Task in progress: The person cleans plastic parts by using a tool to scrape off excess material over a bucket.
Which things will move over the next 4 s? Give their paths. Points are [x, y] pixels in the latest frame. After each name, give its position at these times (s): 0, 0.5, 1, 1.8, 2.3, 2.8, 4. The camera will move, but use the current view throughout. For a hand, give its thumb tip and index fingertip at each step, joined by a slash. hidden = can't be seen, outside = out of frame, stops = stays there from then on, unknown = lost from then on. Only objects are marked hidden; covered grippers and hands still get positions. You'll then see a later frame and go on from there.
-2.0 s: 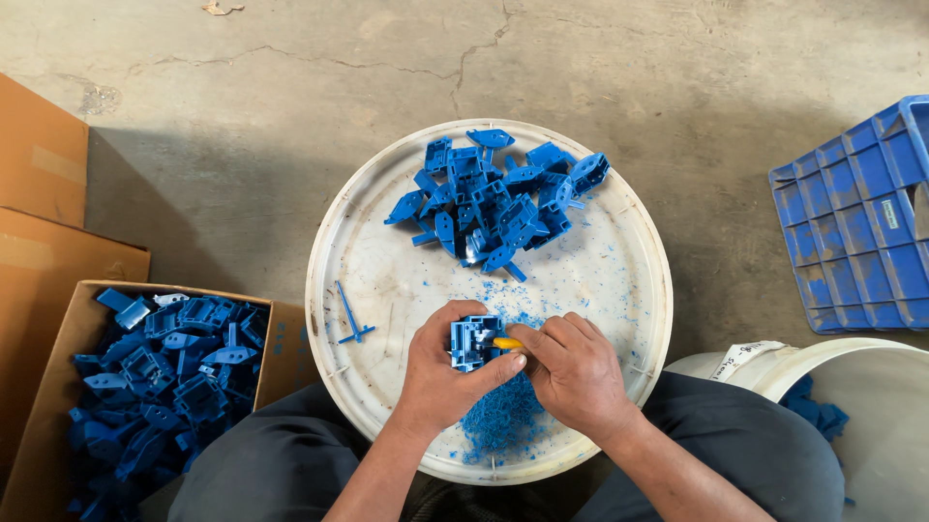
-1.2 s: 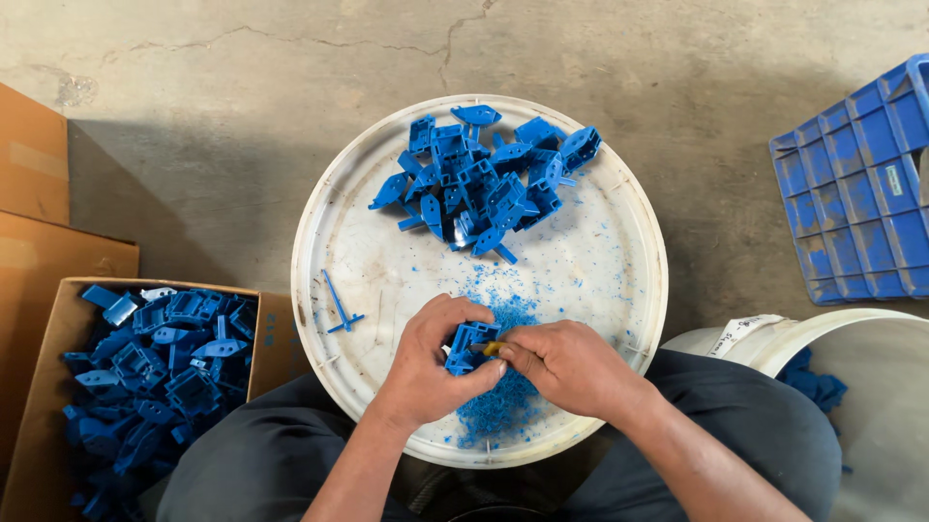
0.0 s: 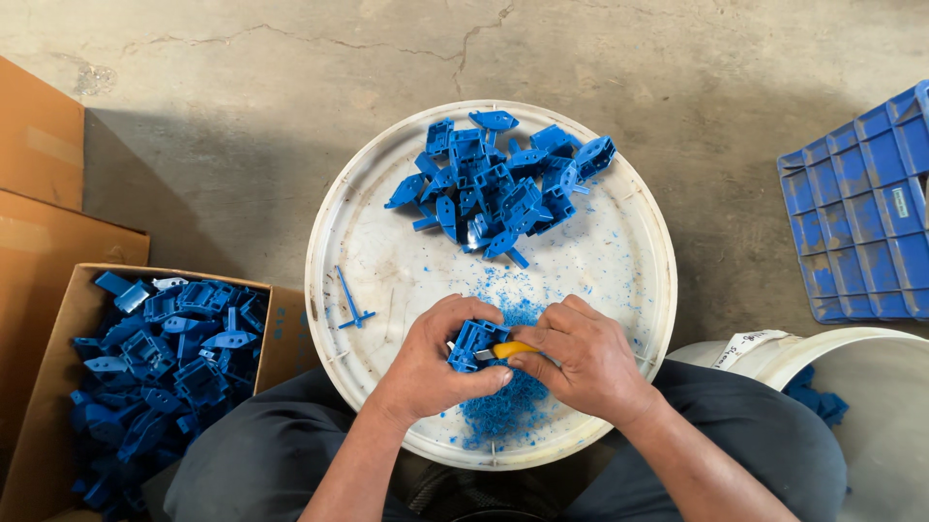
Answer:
yellow utility knife: [511, 349] [509, 350] [506, 349] [506, 352] [510, 356] [544, 322] [586, 363]
blue plastic housing: [476, 345] [476, 345] [477, 343] [481, 350] [480, 354] [467, 327] [531, 472]
left hand: [503, 379]/[498, 329] [500, 376]/[499, 328] [511, 372]/[499, 323] [512, 379]/[501, 328] [513, 386]/[502, 331] [476, 347]/[467, 304] [538, 478]/[557, 451]
right hand: [513, 364]/[515, 337] [513, 364]/[514, 340] [518, 361]/[512, 335] [513, 358]/[516, 347] [518, 365]/[516, 354] [546, 333]/[543, 318] [567, 382]/[553, 373]

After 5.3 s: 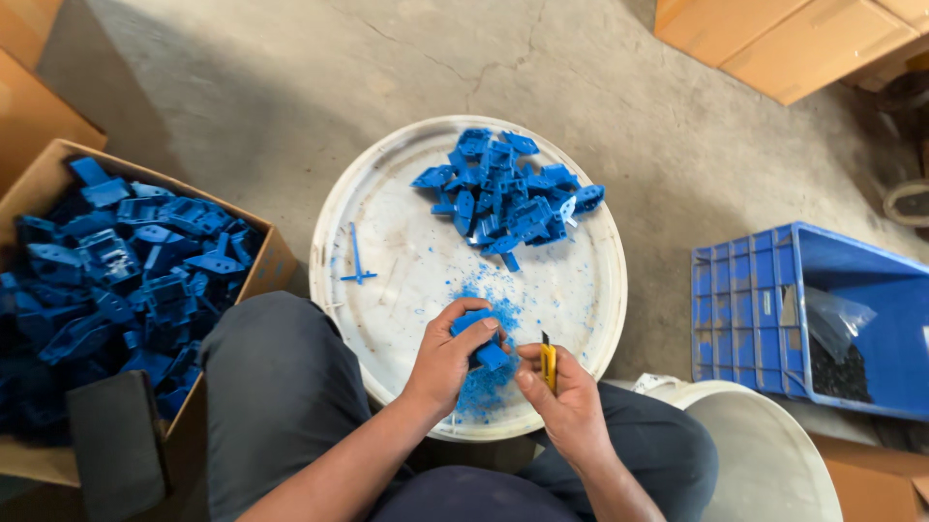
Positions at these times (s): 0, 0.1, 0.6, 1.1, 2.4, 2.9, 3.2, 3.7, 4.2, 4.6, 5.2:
yellow utility knife: [547, 362] [537, 362] [533, 345] [513, 360] [510, 357] [528, 366] [540, 371] [534, 361] [535, 370] [533, 374] [544, 367]
blue plastic housing: [480, 341] [480, 344] [484, 349] [481, 344] [483, 351] [478, 342] [477, 339] [480, 343] [484, 356] [489, 360] [491, 366]
left hand: [491, 322]/[494, 310] [488, 326]/[491, 315] [459, 311]/[479, 308] [449, 302]/[476, 313] [480, 344]/[486, 333] [473, 331]/[476, 318] [463, 327]/[473, 315] [466, 322]/[480, 316] [462, 304]/[488, 328] [460, 303]/[490, 329] [485, 326]/[497, 312]
right hand: [522, 374]/[522, 353] [510, 381]/[511, 356] [534, 354]/[516, 336] [514, 361]/[509, 346] [513, 356]/[512, 361] [487, 398]/[488, 399] [502, 378]/[518, 350] [512, 366]/[518, 360] [504, 379]/[503, 363] [501, 386]/[503, 364] [520, 366]/[515, 348]

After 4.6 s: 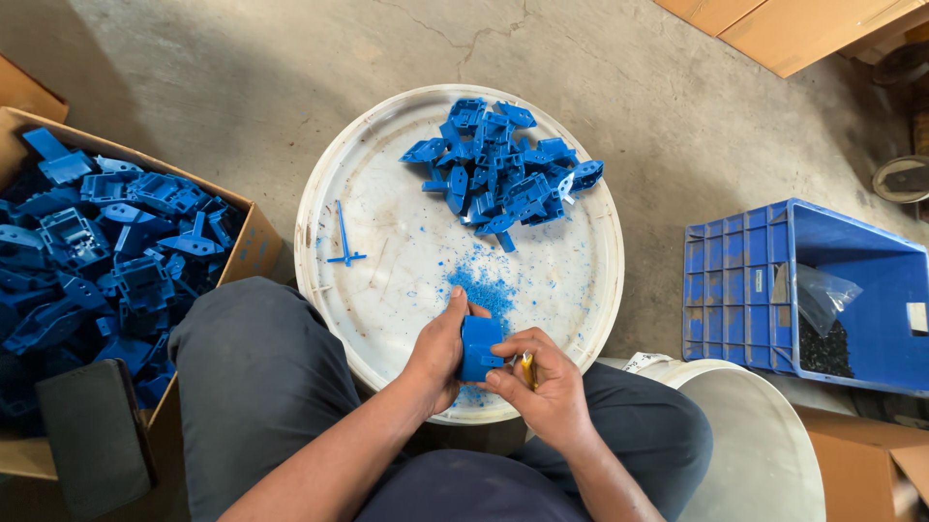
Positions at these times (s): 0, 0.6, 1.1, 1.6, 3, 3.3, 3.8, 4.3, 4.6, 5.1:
yellow utility knife: [525, 367] [535, 360] [546, 333] [547, 341] [517, 343] [522, 347] [505, 340] [497, 345] [492, 348] [484, 352]
blue plastic housing: [480, 349] [482, 356] [486, 327] hidden hidden hidden hidden hidden hidden hidden
blue plastic housing: hidden hidden hidden hidden [468, 323] [478, 337] [460, 340] [454, 312] [447, 345] [457, 356]
left hand: [454, 290]/[483, 318] [482, 315]/[493, 302] [486, 299]/[486, 284] [117, 208]/[56, 190] [464, 318]/[476, 296] [465, 344]/[475, 318] [459, 336]/[461, 315] [442, 306]/[455, 285] [450, 289]/[457, 303] [472, 301]/[471, 309]
right hand: [492, 376]/[496, 355] [511, 357]/[506, 339] [524, 347]/[525, 331] [531, 349]/[526, 339] [497, 347]/[497, 318] [497, 352]/[501, 324] [493, 338]/[496, 331] [513, 326]/[502, 305] [493, 348]/[483, 340] [439, 394]/[473, 352]

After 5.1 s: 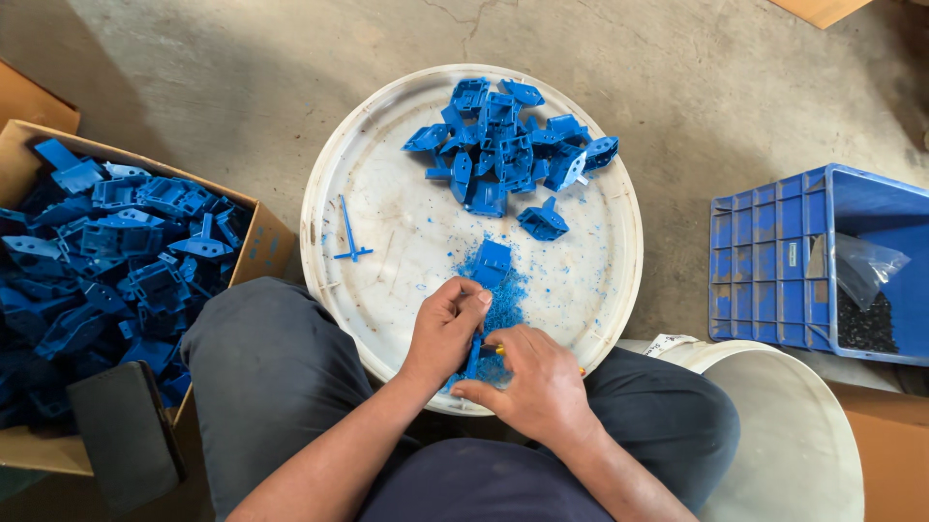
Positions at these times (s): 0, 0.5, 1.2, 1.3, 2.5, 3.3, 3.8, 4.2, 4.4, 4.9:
yellow utility knife: [499, 349] [498, 352] [512, 360] [514, 360] [540, 361] [540, 363] [540, 362] [542, 365] stops
left hand: [487, 296]/[487, 304] [491, 299]/[488, 307] [489, 302]/[487, 303] [489, 302]/[487, 301] [487, 297]/[484, 296] [488, 294]/[484, 296] [472, 281]/[473, 294] [468, 281]/[465, 285] [468, 285]/[463, 286] [468, 289]/[459, 284]
right hand: [455, 393]/[489, 349] [455, 394]/[493, 353] [454, 389]/[497, 361] [455, 389]/[495, 363] [459, 379]/[497, 377] [459, 376]/[502, 375] [463, 378]/[500, 361] [462, 380]/[500, 360] [464, 379]/[503, 360] [461, 381]/[500, 370]

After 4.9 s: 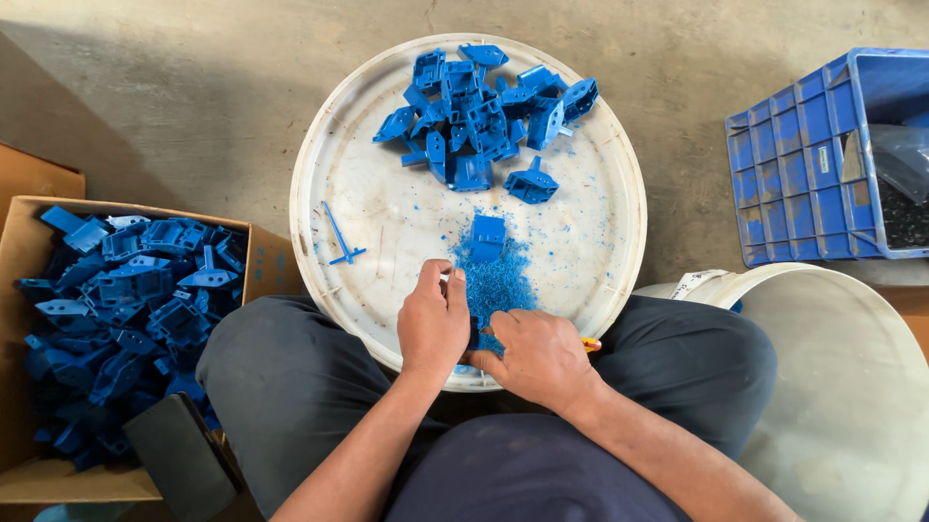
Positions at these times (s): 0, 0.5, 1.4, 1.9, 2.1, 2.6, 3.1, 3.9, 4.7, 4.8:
yellow utility knife: [549, 339] [503, 326] [518, 307] [511, 311] [508, 311] [504, 310] [503, 316] [516, 329] [507, 315] [507, 315]
blue plastic housing: [472, 332] [473, 320] [483, 314] [485, 316] [483, 322] [483, 325] [483, 325] [474, 308] stops
left hand: [459, 273]/[451, 269] [458, 265]/[461, 273] [463, 276]/[487, 303] [471, 277]/[489, 305] [471, 276]/[491, 301] [471, 275]/[482, 302] [473, 277]/[485, 301] [461, 271]/[473, 294] [470, 297]/[468, 296] [471, 296]/[469, 295]
right hand: [470, 364]/[507, 346] [470, 353]/[496, 330] [480, 345]/[507, 305] [469, 355]/[511, 314] [468, 370]/[513, 319] [465, 369]/[508, 316] [464, 364]/[504, 322] [471, 337]/[509, 341] [472, 318]/[507, 324] [474, 318]/[508, 325]

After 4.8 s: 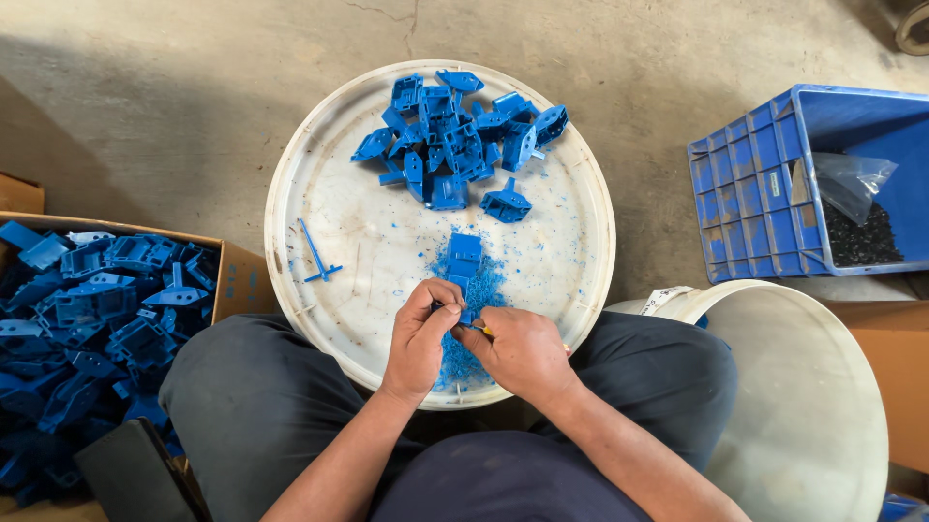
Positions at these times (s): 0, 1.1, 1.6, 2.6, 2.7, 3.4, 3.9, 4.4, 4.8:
yellow utility knife: [489, 331] [506, 344] [523, 344] [499, 312] [495, 312] [488, 333] stops
blue plastic housing: [459, 319] [449, 332] [452, 330] [446, 329] [447, 322] [461, 336] stops
left hand: [453, 312]/[452, 311] [437, 283]/[440, 303] [440, 283]/[440, 302] [429, 277]/[440, 302] [456, 293]/[451, 299] stops
right hand: [456, 333]/[489, 340] [470, 348]/[466, 336] [466, 352]/[465, 341] [497, 321]/[487, 304] [499, 322]/[487, 307] [448, 375]/[482, 333] [447, 391]/[482, 335] stops

